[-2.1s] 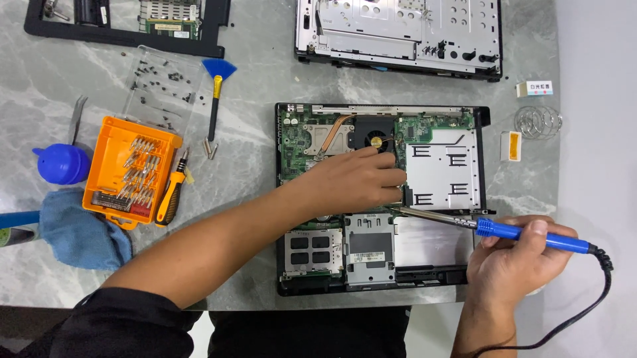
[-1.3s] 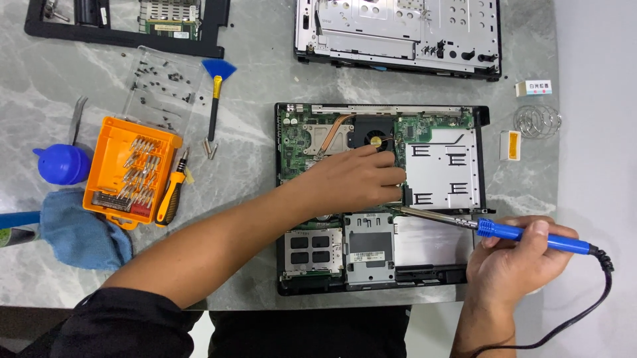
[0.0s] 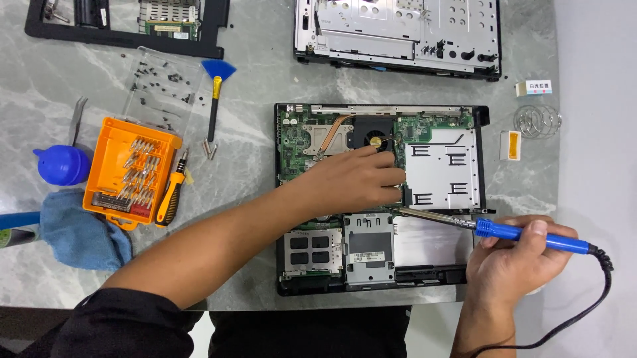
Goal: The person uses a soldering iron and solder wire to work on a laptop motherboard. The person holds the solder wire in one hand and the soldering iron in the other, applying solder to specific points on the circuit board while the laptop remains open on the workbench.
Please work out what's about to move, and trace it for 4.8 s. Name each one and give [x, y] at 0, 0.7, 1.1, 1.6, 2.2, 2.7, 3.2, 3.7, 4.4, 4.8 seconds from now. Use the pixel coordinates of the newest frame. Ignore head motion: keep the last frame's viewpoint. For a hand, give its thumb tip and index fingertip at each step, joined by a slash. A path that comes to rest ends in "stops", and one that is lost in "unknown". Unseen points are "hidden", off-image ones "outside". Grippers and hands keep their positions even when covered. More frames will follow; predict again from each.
blue-handled soldering iron: [487, 228] [486, 227] [503, 230] [550, 261] [527, 262] [525, 262] [528, 261] [542, 248] [517, 249] [505, 246]
purple spool of solder wire: hidden hidden [378, 185] [381, 169] [385, 186] [384, 186] [383, 185] [359, 184] [360, 196] [364, 199]
left hand: [380, 187]/[385, 194] [381, 188]/[385, 194] [373, 179]/[393, 181] [415, 170]/[413, 171] [422, 188]/[423, 187] [423, 187]/[420, 188] [422, 187]/[420, 188] [361, 196]/[367, 166] [360, 205]/[362, 177] [350, 203]/[363, 203]
right hand: [537, 221]/[536, 231] [537, 219]/[533, 230] [560, 233]/[549, 241] [596, 304]/[589, 297] [571, 296]/[559, 300] [568, 294]/[555, 301] [574, 293]/[558, 301] [589, 279]/[569, 289] [563, 274]/[554, 286] [551, 262]/[555, 270]

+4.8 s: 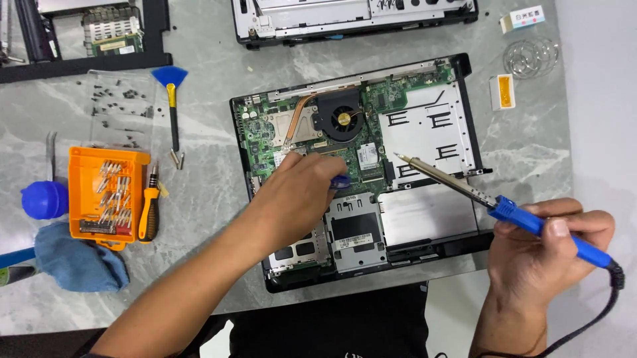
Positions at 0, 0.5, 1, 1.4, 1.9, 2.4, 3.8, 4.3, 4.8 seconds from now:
blue-handled soldering iron: [503, 208] [514, 201] [515, 205] [506, 184] [489, 163] [480, 164] stops
purple spool of solder wire: [339, 182] [342, 187] [361, 165] [364, 166] [370, 168] [374, 170] stops
left hand: [324, 189]/[340, 187] [318, 192]/[346, 175] [353, 170]/[365, 150] [354, 157]/[365, 149] [349, 149]/[371, 152] [350, 154]/[377, 156] [351, 155]/[385, 158] stops
right hand: [554, 218]/[564, 226] [570, 209]/[568, 212] [580, 196]/[556, 207] [567, 155]/[543, 171] [534, 127]/[517, 144] [528, 124]/[508, 144] stops

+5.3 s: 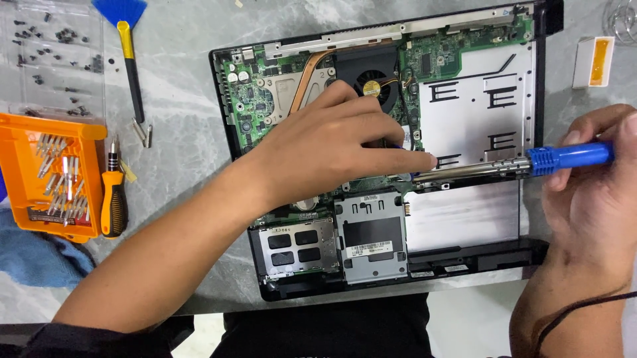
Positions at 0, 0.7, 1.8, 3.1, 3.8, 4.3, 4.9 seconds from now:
left hand: [375, 147]/[432, 157] [380, 152]/[432, 156] [375, 146]/[434, 155] [392, 150]/[438, 150] [383, 141]/[438, 145] [386, 145]/[439, 147] [385, 146]/[440, 147]
right hand: [629, 119]/[592, 140] [631, 120]/[590, 141] [636, 120]/[597, 144] outside/[606, 146] [636, 124]/[602, 145] [636, 123]/[594, 146] outside/[594, 144]

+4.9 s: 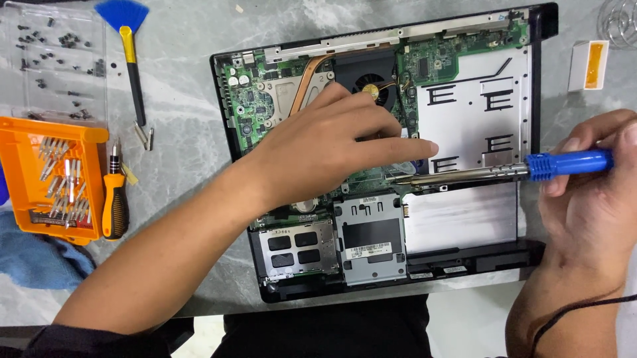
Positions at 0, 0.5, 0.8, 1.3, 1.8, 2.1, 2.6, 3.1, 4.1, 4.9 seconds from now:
blue-handled soldering iron: [535, 167] [534, 168] [533, 166] [535, 166] [533, 168] [532, 167] [534, 167] [536, 171] [544, 184] [542, 184]
purple spool of solder wire: [404, 166] [404, 166] [404, 166] [403, 166] [404, 166] [402, 164] [363, 79] [198, 217] [218, 202] [219, 203]
left hand: [383, 149]/[437, 149] [385, 150]/[436, 149] [385, 151]/[436, 149] [384, 150]/[435, 150] [382, 149]/[436, 148] [391, 147]/[423, 152] [357, 84]/[369, 49] [215, 218]/[189, 217] [231, 204]/[207, 208] [233, 204]/[206, 209]
right hand: [631, 127]/[589, 146] [629, 126]/[597, 149] [629, 126]/[598, 149] [630, 127]/[599, 149] [629, 125]/[596, 149] [628, 126]/[594, 149] [634, 124]/[620, 146] [636, 127]/outside outside outside

